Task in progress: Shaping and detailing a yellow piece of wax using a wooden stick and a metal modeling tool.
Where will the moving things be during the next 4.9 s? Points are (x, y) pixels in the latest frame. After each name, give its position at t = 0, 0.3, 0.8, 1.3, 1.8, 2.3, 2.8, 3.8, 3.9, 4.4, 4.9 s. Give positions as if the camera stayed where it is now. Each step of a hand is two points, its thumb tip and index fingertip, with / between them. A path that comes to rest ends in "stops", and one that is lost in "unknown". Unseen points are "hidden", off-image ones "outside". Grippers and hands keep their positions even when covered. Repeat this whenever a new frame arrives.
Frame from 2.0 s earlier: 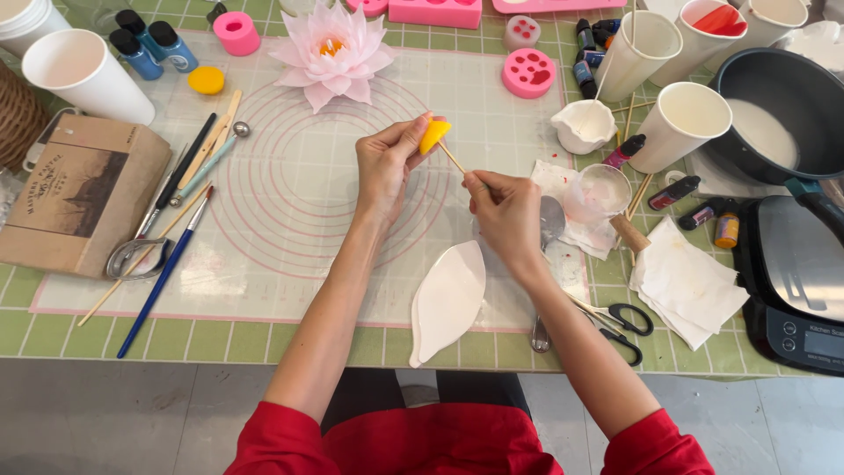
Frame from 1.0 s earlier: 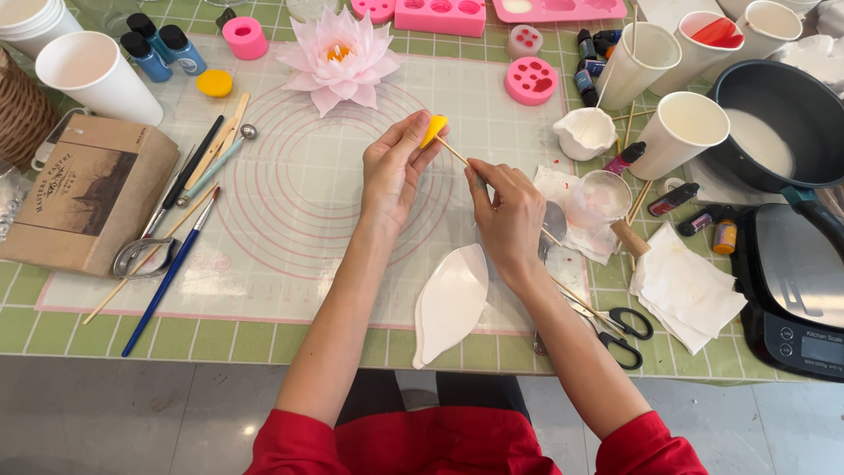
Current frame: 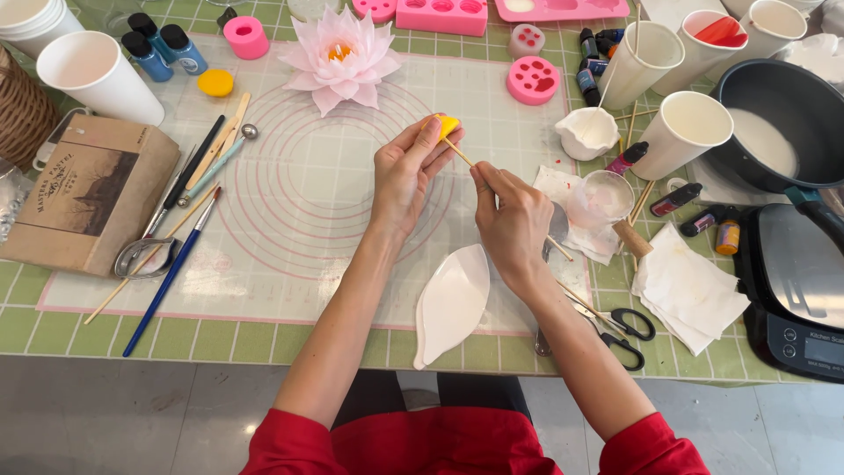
thin wooden skewer: (502, 194) (485, 195) (485, 198) (486, 196) (486, 200) (490, 198) (501, 197) (496, 197) (497, 197) (505, 188) (509, 194)
right hand: (477, 170)/(479, 166) (476, 179)/(465, 188) (477, 180)/(465, 190) (476, 179)/(465, 188) (477, 182)/(465, 191) (478, 177)/(466, 188) (479, 173)/(479, 168) (471, 173)/(473, 170) (471, 174)/(472, 168) (483, 171)/(485, 171) (487, 173)/(481, 178)

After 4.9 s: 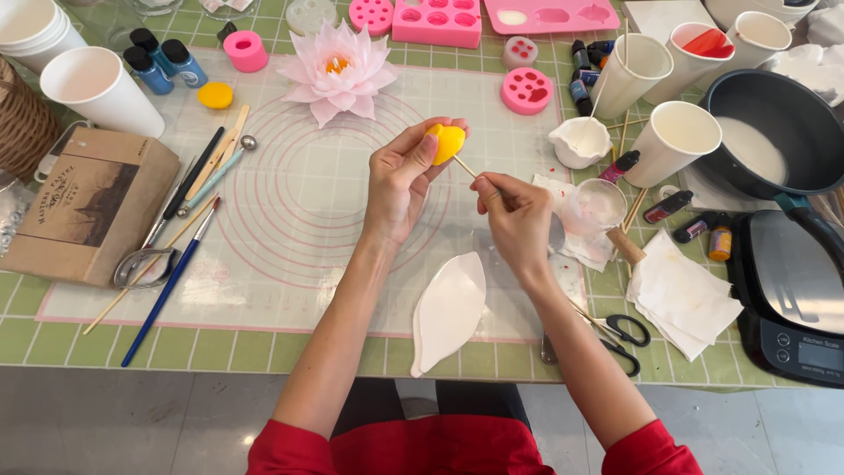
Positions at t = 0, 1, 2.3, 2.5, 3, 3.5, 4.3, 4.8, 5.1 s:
yellow wax piece: (446, 141) (429, 127) (424, 142) (426, 142) (421, 146) (431, 147) stops
thin wooden skewer: (501, 201) (485, 190) (481, 199) (477, 200) (485, 200) (517, 188) (522, 182) (512, 196) (519, 186)
left hand: (430, 136)/(449, 121) (423, 125)/(423, 107) (407, 129)/(422, 122) (409, 129)/(424, 122) (405, 133)/(417, 130) (414, 135)/(427, 135) stops
right hand: (480, 181)/(474, 185) (466, 180)/(465, 164) (456, 179)/(459, 179) (455, 181)/(450, 186) (457, 181)/(456, 173) (465, 165)/(470, 166) (477, 166)/(472, 165) (468, 171)/(464, 183) (470, 167)/(468, 164)

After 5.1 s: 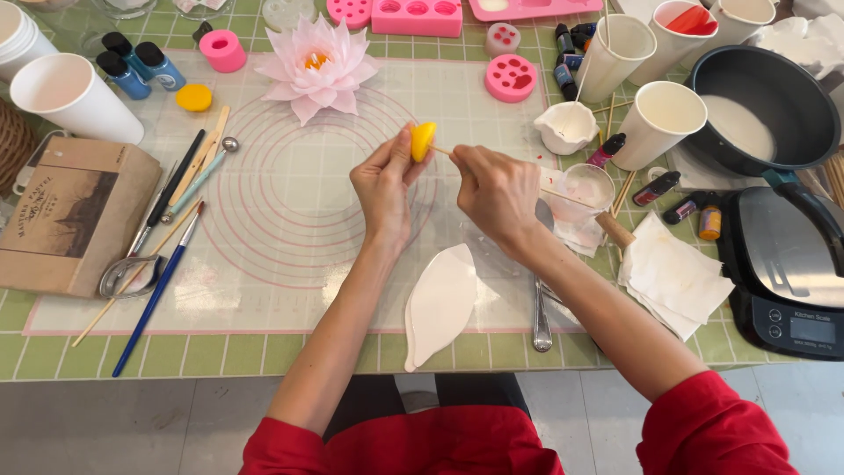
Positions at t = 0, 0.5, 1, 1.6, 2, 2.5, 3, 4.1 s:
yellow wax piece: (422, 140) (441, 132) (436, 131) (427, 125) (422, 127) (417, 126) (419, 128) (466, 136)
thin wooden skewer: (509, 175) (505, 175) (494, 175) (484, 175) (480, 174) (483, 169) (502, 170) hidden
left hand: (403, 133)/(416, 126) (440, 146)/(441, 108) (429, 137)/(440, 107) (416, 129)/(434, 107) (412, 130)/(430, 110) (404, 129)/(426, 116) (406, 128)/(430, 118) (482, 151)/(482, 108)
right hand: (458, 159)/(457, 156) (468, 158)/(466, 153) (460, 156)/(457, 163) (449, 152)/(446, 167) (449, 153)/(446, 169) (442, 145)/(443, 144) (453, 150)/(442, 147) (464, 159)/(448, 153)

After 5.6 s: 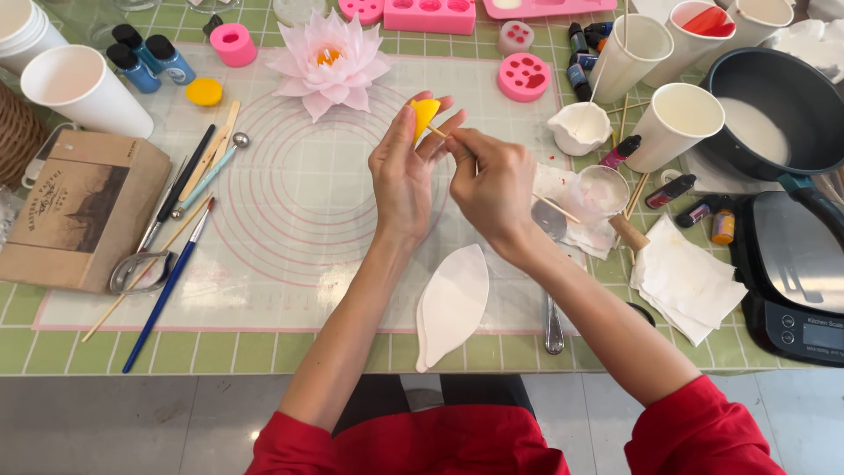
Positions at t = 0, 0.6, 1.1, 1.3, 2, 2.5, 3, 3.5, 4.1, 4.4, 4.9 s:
yellow wax piece: (423, 115) (423, 118) (426, 121) (425, 122) (421, 122) (422, 123) (416, 139) (412, 143) (365, 128) (401, 141) (434, 149)
thin wooden skewer: (498, 172) (474, 174) (474, 196) (469, 190) (471, 180) (469, 199) (469, 212) (482, 209) (487, 203) (496, 188) (484, 194)
left hand: (401, 115)/(428, 95) (403, 114)/(429, 96) (403, 117)/(433, 101) (403, 118)/(432, 104) (401, 118)/(425, 105) (400, 117)/(430, 105) (446, 135)/(441, 130) (436, 131)/(430, 147) (351, 97)/(376, 114) (381, 105)/(412, 119) (418, 116)/(456, 125)
right hand: (456, 139)/(452, 136) (446, 145)/(438, 147) (449, 145)/(443, 163) (445, 146)/(439, 161) (439, 145)/(432, 156) (442, 147)/(443, 160) (435, 161)/(427, 174) (433, 168)/(431, 171) (465, 176)/(457, 184) (491, 137)/(461, 141) (466, 151)/(451, 151)

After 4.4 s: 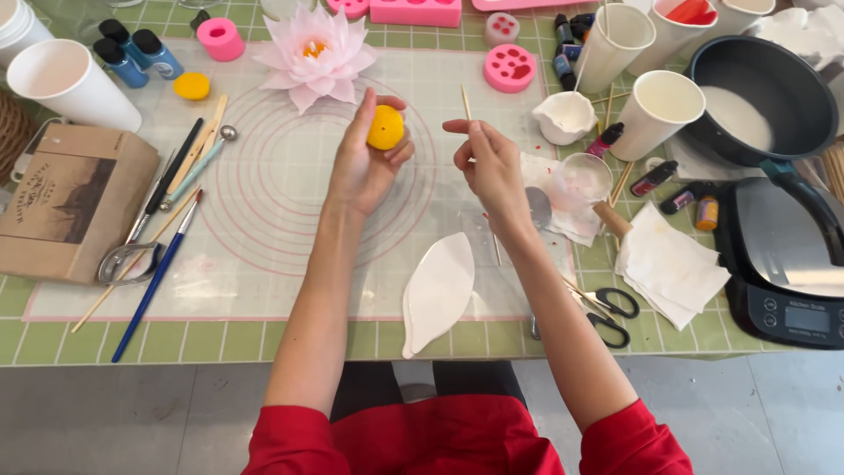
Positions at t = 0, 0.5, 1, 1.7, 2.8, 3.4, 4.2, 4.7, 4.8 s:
yellow wax piece: (385, 128) (417, 136) (451, 136) (390, 96) (411, 103) (421, 109) (433, 111) stops
thin wooden skewer: (481, 175) (468, 182) (478, 188) (459, 179) (459, 176) (462, 178) stops
left hand: (365, 92)/(396, 106) (400, 102)/(440, 112) (465, 166)/(463, 107) (365, 99)/(387, 92) (408, 108)/(409, 90) (422, 116)/(419, 93) (431, 118)/(431, 96) stops
right hand: (475, 124)/(446, 129) (450, 138)/(436, 139) (475, 132)/(470, 155) (436, 155)/(425, 140) (439, 152)/(426, 154) (443, 153)/(430, 160) (447, 153)/(434, 159) stops

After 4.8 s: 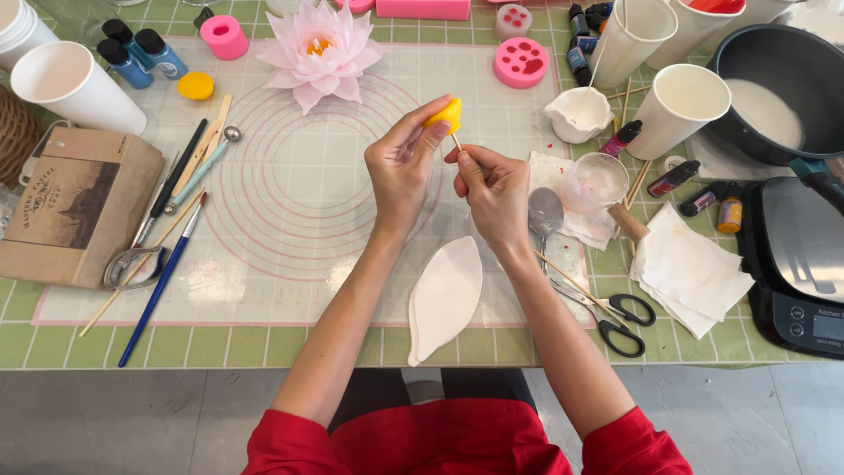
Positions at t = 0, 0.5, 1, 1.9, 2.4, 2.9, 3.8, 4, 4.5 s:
left hand: (445, 123)/(445, 99) (449, 125)/(450, 101) (452, 126)/(452, 104) (483, 129)/(462, 71) (475, 131)/(458, 82) (462, 122)/(448, 85) (465, 125)/(448, 94) stops
right hand: (460, 155)/(446, 161) (462, 154)/(449, 161) (462, 152)/(451, 159) (469, 141)/(448, 138) (485, 85)/(444, 104) (476, 98)/(432, 82) (471, 103)/(435, 93) stops

